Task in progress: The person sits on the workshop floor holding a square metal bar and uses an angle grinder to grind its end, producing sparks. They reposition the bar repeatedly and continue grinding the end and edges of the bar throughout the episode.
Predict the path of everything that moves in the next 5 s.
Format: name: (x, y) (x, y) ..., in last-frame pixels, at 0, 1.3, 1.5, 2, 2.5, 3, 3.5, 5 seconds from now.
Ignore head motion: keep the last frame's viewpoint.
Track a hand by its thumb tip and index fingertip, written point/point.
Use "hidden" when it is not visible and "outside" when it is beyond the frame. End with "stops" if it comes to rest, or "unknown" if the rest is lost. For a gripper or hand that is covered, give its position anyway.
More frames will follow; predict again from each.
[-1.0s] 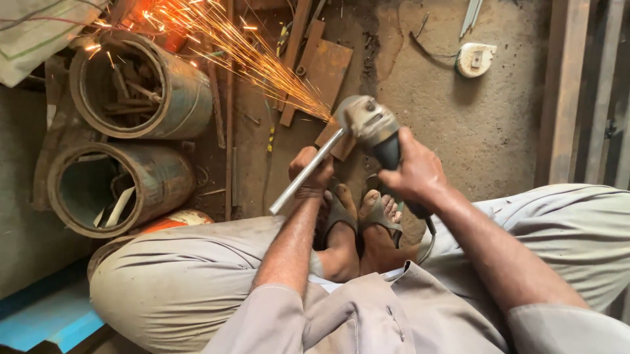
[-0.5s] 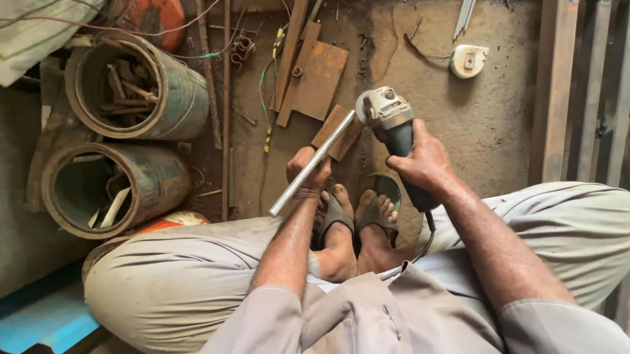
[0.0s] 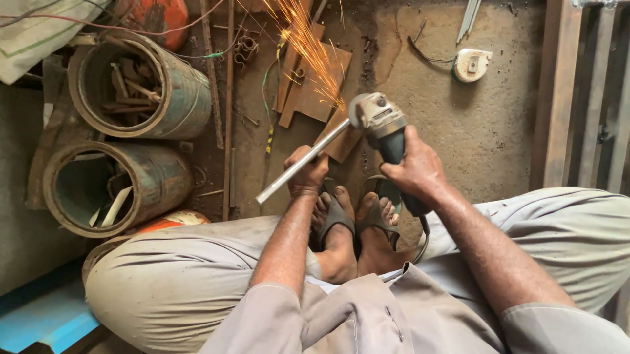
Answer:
angle grinder: (389, 139) (365, 155) (371, 140) (428, 133) (392, 142) (365, 157) (417, 127) (391, 155)
T-shaped metal bar: (304, 160) (295, 167) (302, 163) (293, 142) (307, 153) (296, 160) (297, 122) (324, 128)
left hand: (323, 149)/(313, 157) (322, 146)/(313, 154) (322, 146)/(313, 155) (317, 134)/(308, 136) (321, 150)/(309, 152) (316, 154)/(308, 155) (323, 145)/(320, 145) (344, 149)/(343, 149)
right hand: (386, 166)/(406, 137) (369, 184)/(381, 144) (373, 171)/(387, 136) (414, 161)/(439, 135) (388, 169)/(409, 142) (370, 190)/(383, 155) (404, 156)/(428, 131) (402, 188)/(410, 151)

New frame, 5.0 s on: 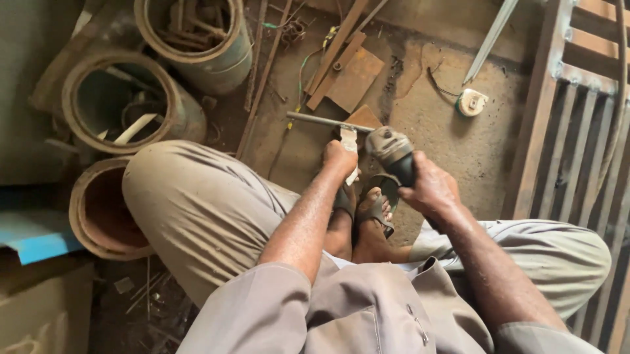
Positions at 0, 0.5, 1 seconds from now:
angle grinder: (397, 159) (383, 138) (377, 137)
left hand: (354, 147)/(351, 148) (354, 154)/(345, 148) (358, 163)/(346, 156)
right hand: (400, 190)/(414, 159) (387, 167)/(399, 136) (384, 166)/(394, 135)

